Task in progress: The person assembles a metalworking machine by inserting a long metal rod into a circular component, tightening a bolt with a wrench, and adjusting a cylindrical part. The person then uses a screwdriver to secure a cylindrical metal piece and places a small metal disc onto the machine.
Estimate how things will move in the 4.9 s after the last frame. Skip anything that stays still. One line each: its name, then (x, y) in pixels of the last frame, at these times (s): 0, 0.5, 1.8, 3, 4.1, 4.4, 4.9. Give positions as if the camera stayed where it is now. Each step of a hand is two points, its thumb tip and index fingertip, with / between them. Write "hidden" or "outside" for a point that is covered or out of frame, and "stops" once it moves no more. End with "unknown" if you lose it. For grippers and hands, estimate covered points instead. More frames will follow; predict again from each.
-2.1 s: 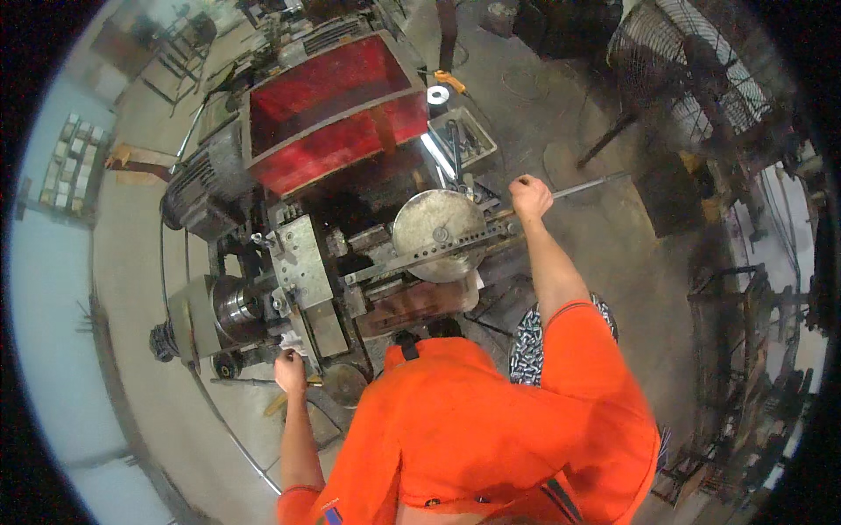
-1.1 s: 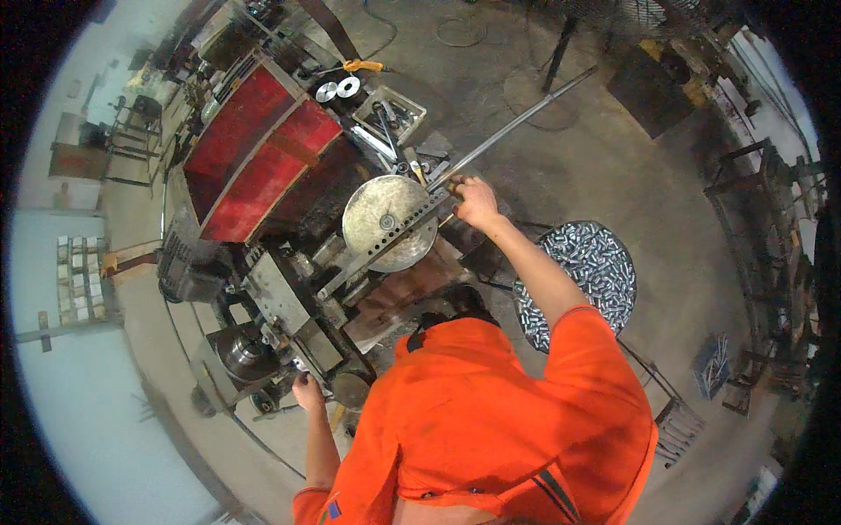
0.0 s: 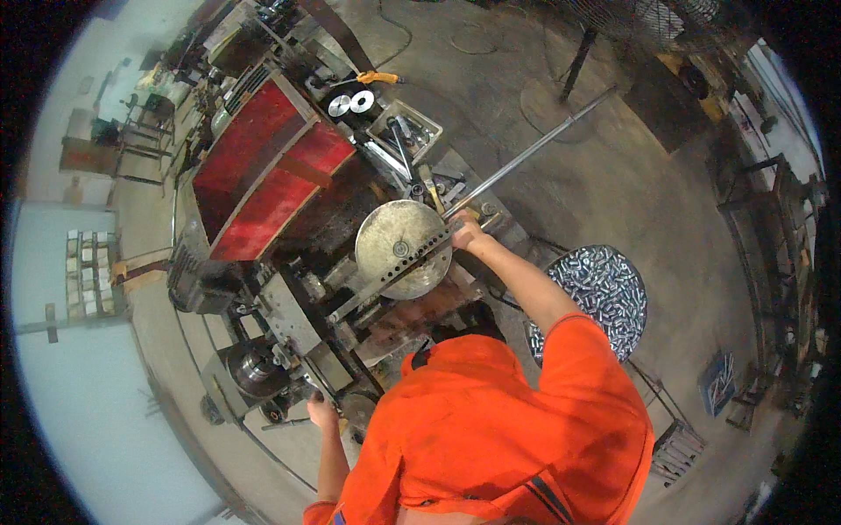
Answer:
small metal wrench: hidden hidden (433, 185) (438, 186) (498, 238) (495, 237) (403, 245)
right hand: (444, 234)/(446, 228) (448, 250)/(449, 241) (434, 197)/(442, 196) (434, 201)/(443, 197) (500, 241)/(497, 243) (500, 236)/(493, 238) (378, 285)/(383, 291)

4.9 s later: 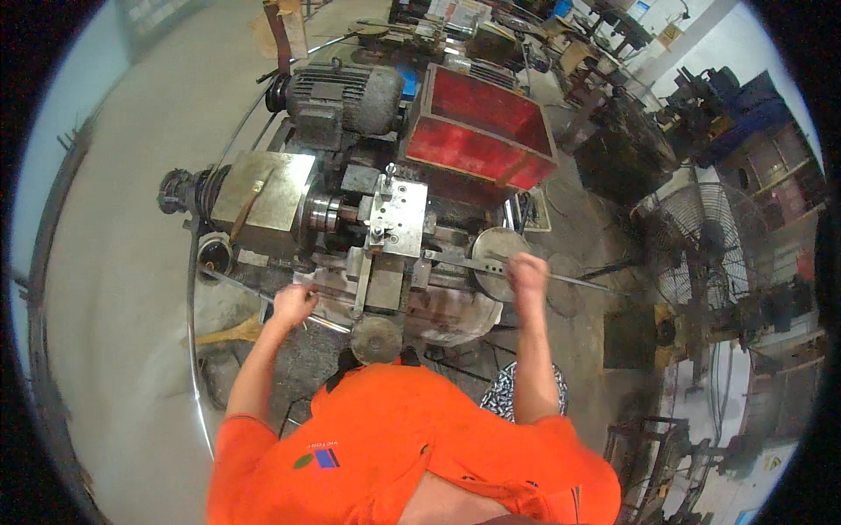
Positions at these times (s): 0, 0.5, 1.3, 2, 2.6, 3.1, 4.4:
small metal wrench: (505, 261) (461, 203) (437, 194) (440, 196) (437, 195) (435, 193) (453, 205)
left hand: (315, 298)/(314, 290) (299, 286)/(295, 283) (291, 287)/(287, 286) (289, 286)/(285, 285) (289, 286)/(286, 283) (290, 284)/(286, 284) (285, 278)/(280, 273)
right hand: (512, 265)/(514, 271) (463, 190)/(467, 199) (442, 176)/(450, 179) (446, 170)/(454, 178) (442, 168)/(450, 176) (439, 177)/(446, 181) (449, 234)/(456, 228)

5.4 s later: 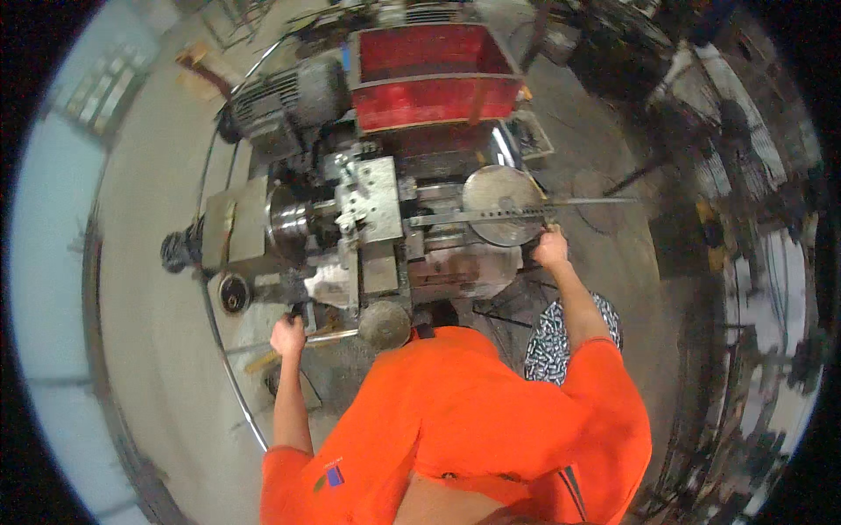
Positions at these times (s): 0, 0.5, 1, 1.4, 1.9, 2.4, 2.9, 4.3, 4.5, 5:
long metal lever rod: (591, 201) (591, 201) (591, 187) (580, 162) (573, 139) stops
dark cylindrical metal piece: hidden hidden hidden hidden (553, 182) (441, 173) (321, 211) hidden hidden hidden
left hand: (297, 317)/(292, 317) (292, 303)/(288, 302) (293, 305)/(288, 302) (293, 302)/(289, 306) (304, 303)/(300, 303) (301, 307)/(299, 306) (296, 309)/(293, 314) (198, 333)/(200, 327) (206, 346)/(209, 341) (180, 307)/(179, 298)
right hand: (536, 251)/(540, 237) (577, 206)/(576, 202) (581, 181)/(579, 183) (559, 160)/(559, 164) (553, 171)/(554, 166) (441, 181)/(428, 151) (324, 216)/(315, 194) (330, 186)/(329, 175) (324, 188)/(326, 173) (329, 184)/(329, 181)

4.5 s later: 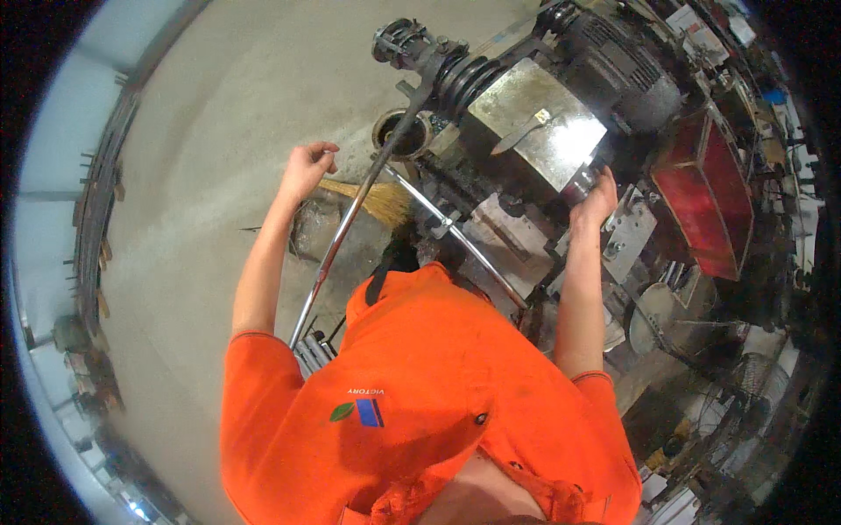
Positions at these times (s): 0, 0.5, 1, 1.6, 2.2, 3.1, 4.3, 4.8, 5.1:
left hand: (329, 154)/(335, 150) (342, 90)/(347, 80) (381, 60)/(405, 35) (361, 66)/(386, 58) (384, 54)/(392, 40) stops
right hand: (600, 176)/(605, 163) (601, 174)/(597, 168) (600, 191)/(596, 191) (589, 187)/(587, 180) (607, 198)/(600, 182) (591, 200)/(585, 181) (595, 200)/(588, 184) (591, 201)/(588, 182) (599, 198)/(592, 185)

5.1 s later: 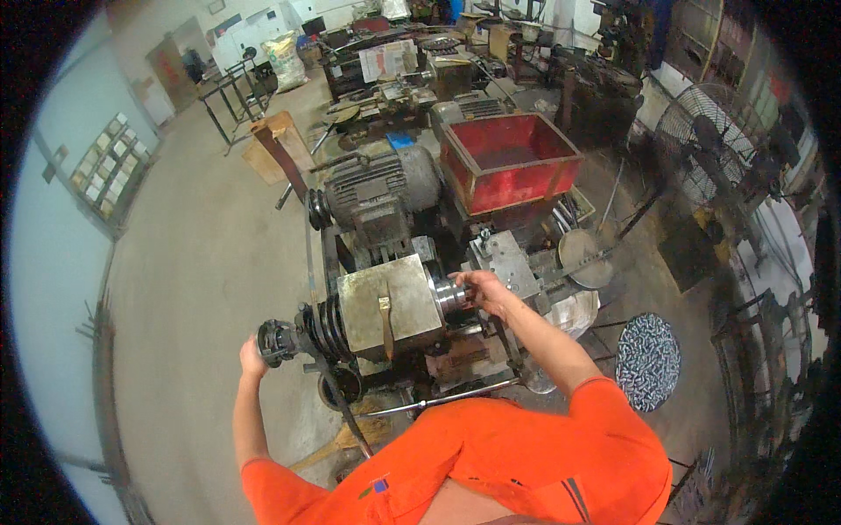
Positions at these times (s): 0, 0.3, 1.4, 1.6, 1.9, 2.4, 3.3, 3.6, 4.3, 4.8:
right hand: (465, 277)/(453, 277) (463, 287)/(447, 276) (467, 291)/(447, 281) (462, 281)/(450, 275) (465, 292)/(447, 282) (466, 289)/(451, 277) (463, 278)/(457, 280) (464, 286)/(450, 283) (462, 286)/(450, 280) (469, 299)/(456, 290)

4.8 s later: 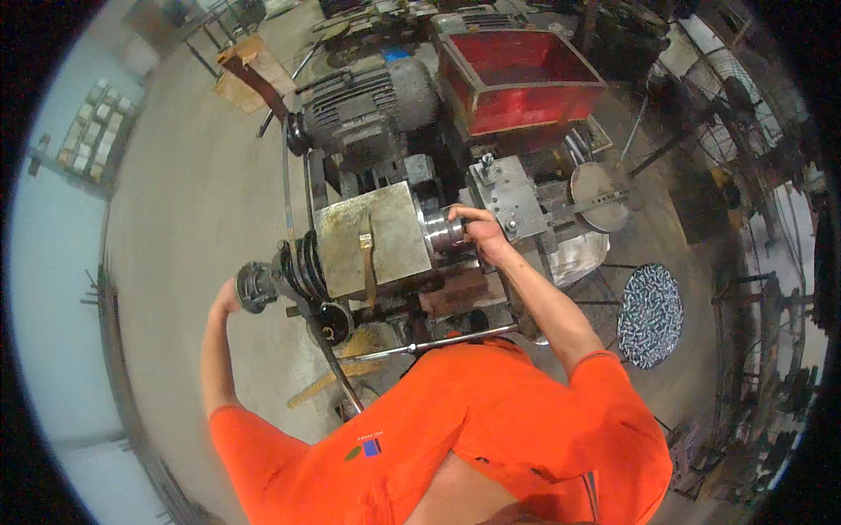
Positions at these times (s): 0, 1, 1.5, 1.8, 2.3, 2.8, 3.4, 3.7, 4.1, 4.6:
left hand: (253, 298)/(253, 282) (258, 296)/(260, 276) (256, 303)/(250, 278) (247, 292)/(242, 269) (256, 301)/(254, 277) (240, 284)/(237, 264) (261, 290)/(254, 281) (263, 293)/(258, 282) (258, 299)/(252, 283) (244, 304)/(238, 275)
right hand: (466, 231)/(452, 220) (474, 202)/(466, 199) (472, 199)/(464, 196) (474, 200)/(465, 197) (474, 202)/(465, 198) (474, 199)/(464, 196) stops

